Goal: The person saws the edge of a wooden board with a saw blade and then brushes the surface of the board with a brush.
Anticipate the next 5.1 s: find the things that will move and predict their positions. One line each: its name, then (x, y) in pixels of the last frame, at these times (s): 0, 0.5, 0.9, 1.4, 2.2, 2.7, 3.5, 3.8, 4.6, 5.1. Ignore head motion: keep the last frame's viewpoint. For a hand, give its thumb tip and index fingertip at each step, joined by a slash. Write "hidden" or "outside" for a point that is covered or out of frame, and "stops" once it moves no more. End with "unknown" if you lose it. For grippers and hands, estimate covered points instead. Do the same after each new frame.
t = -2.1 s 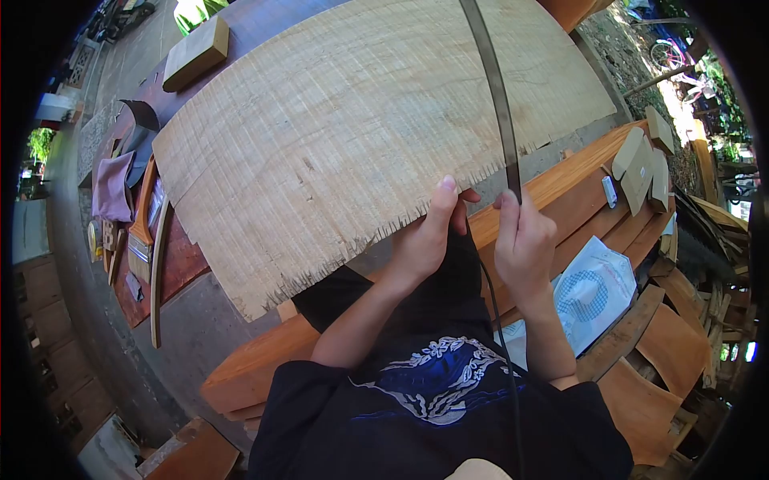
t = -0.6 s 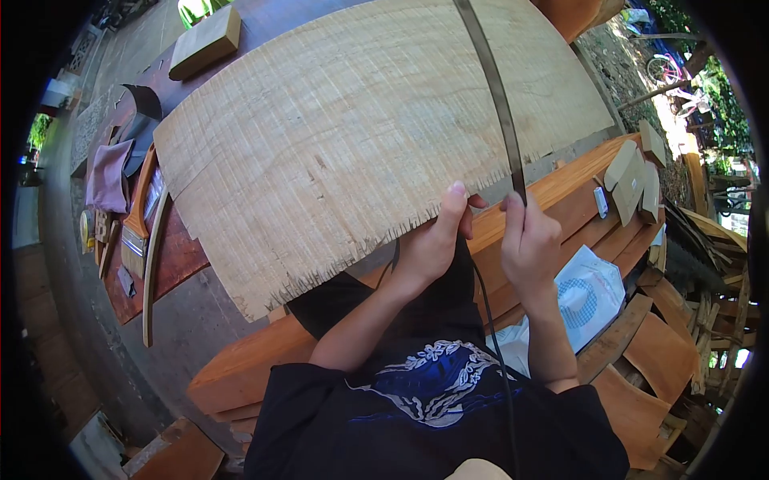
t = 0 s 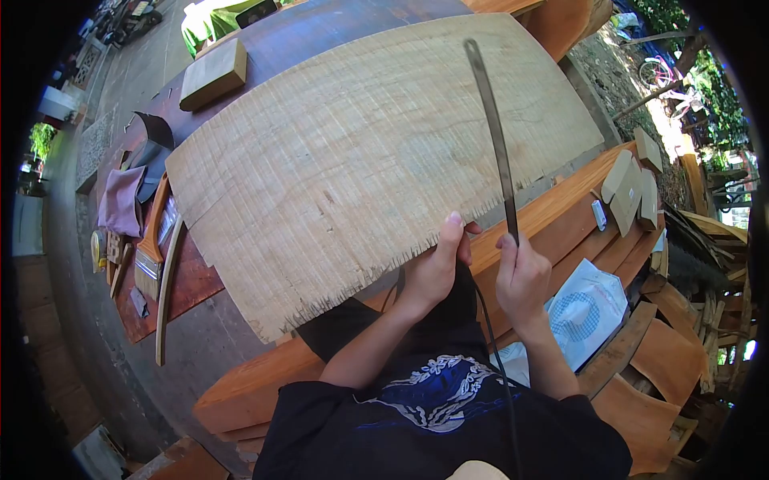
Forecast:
long metal saw blade: (499, 144) (493, 152) (472, 141) (479, 149) (461, 131) (482, 141) (490, 144) (472, 124) (471, 138) (475, 136)
pale thin wooden board: (375, 162) (388, 151) (394, 150) (396, 144) (420, 145) (415, 149) (401, 142) (394, 144) (402, 140) (395, 142)
left hand: (454, 214)/(471, 225) (451, 211)/(470, 231) (449, 213)/(464, 216) (447, 210)/(461, 209) (442, 217)/(458, 217) (447, 211)/(458, 206) (447, 214)/(462, 218) (449, 217)/(461, 216) (447, 209)/(462, 216) (449, 212)/(466, 226)
right hand: (505, 232)/(504, 239) (506, 242)/(509, 250) (508, 232)/(514, 237) (512, 243)/(520, 252) (506, 220)/(514, 228) (511, 241)/(504, 245) (508, 248)/(493, 261) (502, 232)/(504, 236) (509, 236)/(517, 248) (524, 226)/(510, 265)

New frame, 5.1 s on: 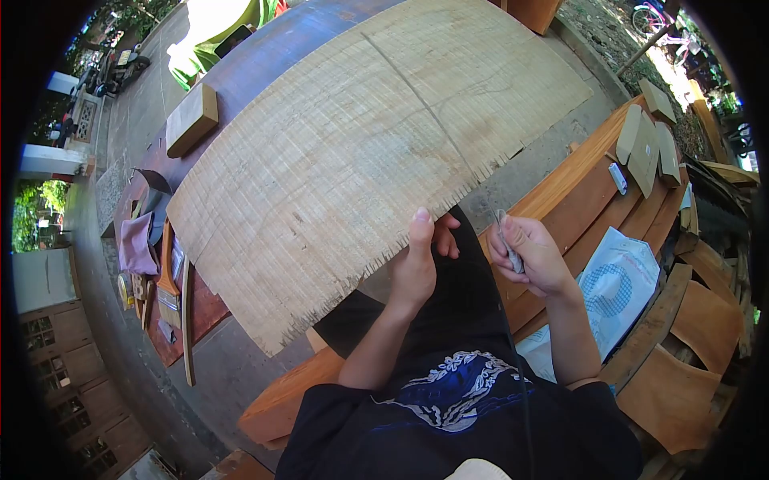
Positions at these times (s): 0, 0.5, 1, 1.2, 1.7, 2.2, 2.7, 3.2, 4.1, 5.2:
long metal saw blade: (439, 124) (425, 137) (437, 117) (447, 136) (437, 117) (432, 143) (515, 101) (483, 123) (467, 135) (475, 134)
pale thin wooden board: (354, 150) (358, 150) (354, 149) (351, 150) (353, 159) (349, 157) (351, 154) (347, 162) (332, 175) (334, 175)
right hand: (510, 210)/(501, 254) (518, 194)/(531, 234) (500, 190)/(506, 228) (512, 205)/(518, 243) (500, 198)/(505, 235) (520, 211)/(524, 248) (542, 219)/(530, 235) (515, 225)/(500, 230) (510, 231)/(499, 239) (491, 231)/(489, 243)

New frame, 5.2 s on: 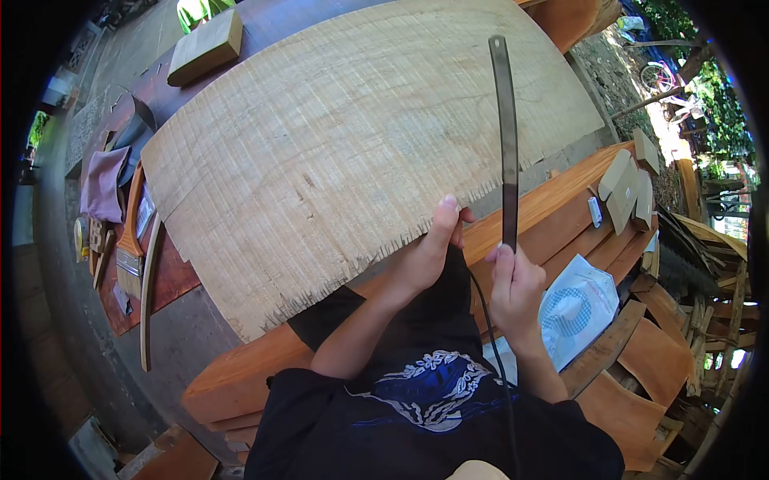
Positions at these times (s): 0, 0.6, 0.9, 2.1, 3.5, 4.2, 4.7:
long metal saw blade: (508, 144) (503, 140) (503, 141) (169, 334) (73, 171) (71, 225) (71, 225)
pale thin wooden board: (361, 146) (369, 145) (371, 147) (306, 157) (376, 108) (366, 108) (366, 108)
left hand: (448, 193)/(470, 224) (450, 199)/(467, 214) (452, 206)/(467, 223) (322, 377)/(312, 339) (121, 228)/(118, 215) (119, 293)/(101, 285) (128, 271)/(99, 245)
right hand: (504, 239)/(496, 250) (505, 244)/(497, 254) (505, 238)/(498, 245) (329, 368)/(332, 366) (560, 73)/(541, 72) stops

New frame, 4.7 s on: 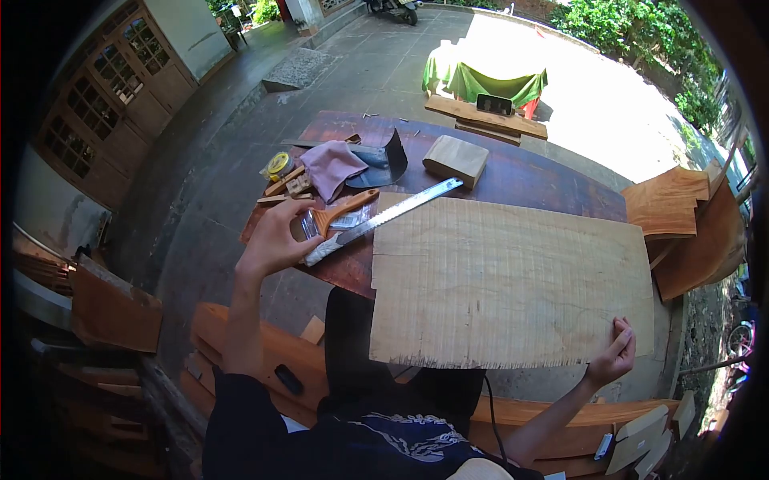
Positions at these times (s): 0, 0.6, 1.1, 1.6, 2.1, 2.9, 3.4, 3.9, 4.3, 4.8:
brush with orange handle: (323, 218) (383, 254) (376, 226) (356, 210) (369, 243) (405, 240) (443, 333) (592, 301) (574, 339) (626, 341)
pale thin wooden board: (514, 286) (515, 290) (514, 291) (515, 292) (513, 292) (495, 290) (495, 290) (485, 293) stops
left hand: (321, 240)/(313, 204) (366, 288)/(364, 235) (367, 253)/(351, 217) (354, 241)/(331, 196) (362, 263)/(357, 236) (386, 258)/(381, 232) (416, 328)/(422, 295) (410, 294)/(416, 270) stops
right hand: (629, 331)/(618, 322) (628, 315)/(620, 313) (620, 303)/(621, 302) (617, 305)/(619, 302) (617, 305)/(619, 302) (596, 312)/(595, 303) (463, 326)/(459, 327) (582, 278)/(590, 294) (586, 317)/(587, 330) (634, 320)/(635, 333)

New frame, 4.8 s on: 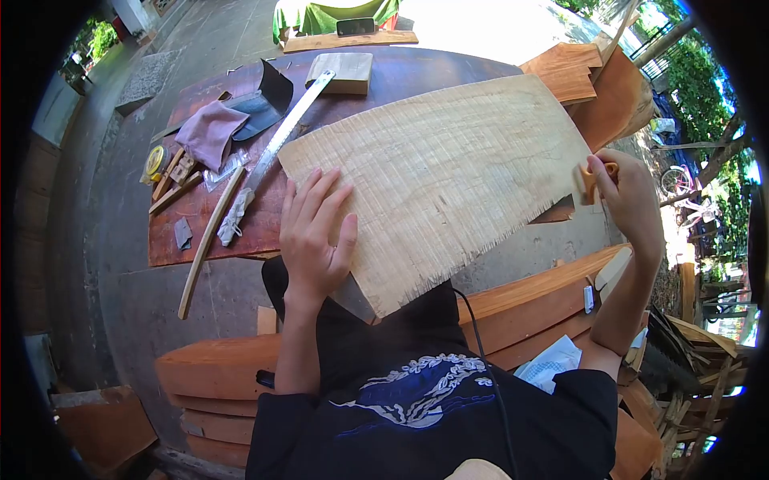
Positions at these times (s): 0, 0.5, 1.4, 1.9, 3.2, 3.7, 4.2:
brush with orange handle: (592, 179) (585, 199) (494, 260) (451, 276) (477, 257) (464, 265) (440, 299)
right hand: (592, 157)/(596, 171) (590, 171)/(592, 183) (492, 293)/(514, 277) (465, 298)/(484, 296) (481, 294)/(495, 292) (465, 304)/(483, 299) (474, 311)/(494, 304)

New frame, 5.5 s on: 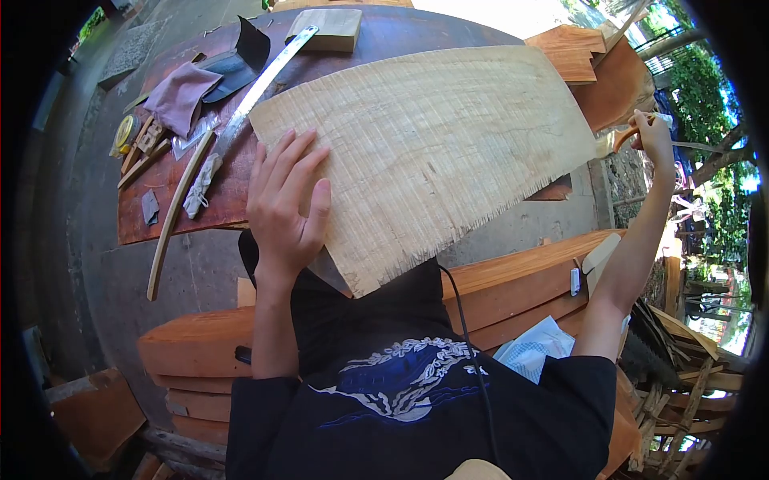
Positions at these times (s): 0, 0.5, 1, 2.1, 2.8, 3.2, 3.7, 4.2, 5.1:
brush with orange handle: (620, 138) (585, 69) (548, 45) (496, 22) (251, 108) (274, 86) (458, 36) (480, 17) (582, 80)
pale thin wooden board: (421, 151) (424, 146) (428, 140) (427, 141) (435, 151) (430, 148) (428, 147) (432, 138) (438, 140)
right hand: (634, 106)/(629, 118) (593, 50)/(591, 61) (565, 7)/(566, 19) outside (256, 47)/(291, 44) (277, 33)/(310, 43) outside/(458, 11) outside/(511, 6) (569, 31)/(574, 46)

